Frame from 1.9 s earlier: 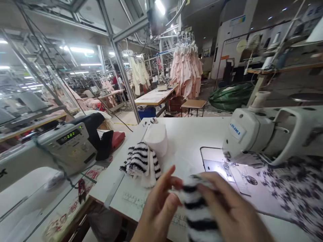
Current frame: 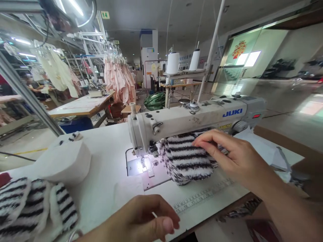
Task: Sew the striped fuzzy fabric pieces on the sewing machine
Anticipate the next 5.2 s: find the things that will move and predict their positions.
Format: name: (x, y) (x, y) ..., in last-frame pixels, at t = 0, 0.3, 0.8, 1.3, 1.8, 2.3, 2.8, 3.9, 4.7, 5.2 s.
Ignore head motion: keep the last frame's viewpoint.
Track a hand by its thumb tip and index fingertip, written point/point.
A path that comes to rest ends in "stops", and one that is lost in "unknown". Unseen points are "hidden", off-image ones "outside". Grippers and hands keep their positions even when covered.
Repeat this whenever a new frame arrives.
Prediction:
striped fuzzy fabric piece: (188, 153) (183, 151) (132, 216) (127, 203) (126, 205) (127, 205) (128, 201) (140, 181) (135, 172) (134, 163)
left hand: (175, 219)/(178, 228) (171, 190)/(187, 199) (128, 201)/(132, 197) (120, 195)/(122, 183) (124, 178)/(124, 179) (127, 176)/(127, 178) (126, 176)/(130, 168) (136, 179)/(144, 171) (134, 186)/(139, 188) (133, 174)/(137, 176)
right hand: (200, 151)/(197, 151) (205, 165)/(195, 159) (150, 209)/(145, 190) (135, 198)/(132, 191) (137, 199)/(131, 188) (142, 203)/(134, 187) (144, 199)/(137, 186) (157, 178)/(142, 170) (156, 201)/(140, 187) (155, 181)/(139, 172)

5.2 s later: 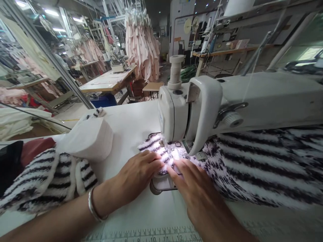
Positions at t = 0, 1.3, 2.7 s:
striped fuzzy fabric piece: (159, 153) (158, 160) (159, 163)
left hand: (159, 168)/(163, 171) (155, 169)/(164, 170) (161, 185)/(165, 187)
right hand: (188, 183)/(166, 166) (189, 184)/(168, 164) (199, 212)/(173, 181)

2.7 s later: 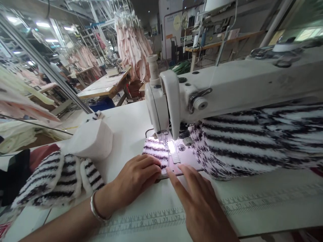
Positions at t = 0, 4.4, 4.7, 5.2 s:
striped fuzzy fabric piece: (155, 155) (55, 171) (44, 171) (39, 173)
white lining piece: hidden (57, 140) (73, 138) (120, 181)
left hand: (158, 174)/(162, 175) (58, 174)/(58, 154) (52, 181)/(52, 156) (50, 167)/(59, 148)
right hand: (194, 193)/(168, 169) (92, 157)/(87, 156) (86, 142)/(85, 144) (139, 187)/(127, 183)

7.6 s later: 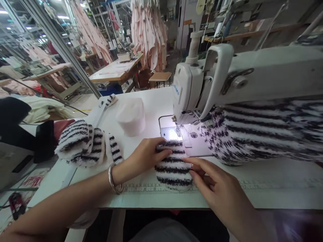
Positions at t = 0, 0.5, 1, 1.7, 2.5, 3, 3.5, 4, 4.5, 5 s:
striped fuzzy fabric piece: (173, 165) (172, 168) (171, 168) (176, 156) (173, 152) (174, 150) (173, 142) (170, 133) (169, 138) (171, 137)
left hand: (173, 151)/(167, 153) (169, 147)/(167, 144) (170, 143)/(168, 145) (172, 148)/(182, 137) (166, 157)/(168, 158) (173, 155)/(179, 155) (176, 154)/(182, 153) (172, 139)/(175, 141) (171, 137)/(179, 139) (172, 141)/(174, 144)
right hand: (191, 170)/(183, 160) (189, 169)/(181, 159) (194, 171)/(184, 152) (197, 154)/(179, 141) (197, 152)/(181, 153) (204, 166)/(182, 153) (191, 173)/(176, 158) (190, 154)/(175, 143) (194, 153)/(178, 141) (196, 150)/(179, 140)

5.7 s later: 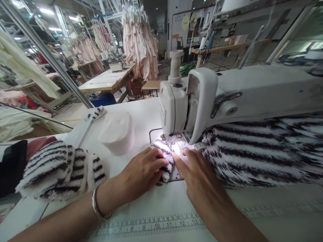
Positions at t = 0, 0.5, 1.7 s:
left hand: (159, 169)/(170, 165) (168, 170)/(175, 164) (174, 179)/(177, 177)
right hand: (193, 170)/(172, 156) (188, 169)/(175, 164) (200, 193)/(177, 170)

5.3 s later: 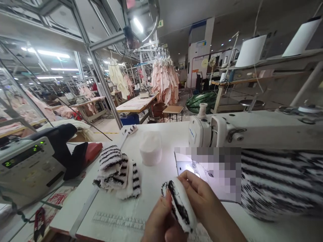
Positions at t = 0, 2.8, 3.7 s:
striped fuzzy fabric piece: (179, 204) (137, 160) (137, 160)
striped fuzzy fabric piece: (273, 176) (273, 170) (201, 206)
white lining piece: (151, 142) (210, 229) hidden
left hand: (174, 193)/(187, 205) (220, 222)/(216, 219) (198, 198)/(198, 187)
right hand: (174, 175)/(179, 190) (313, 182)/(303, 187) unknown

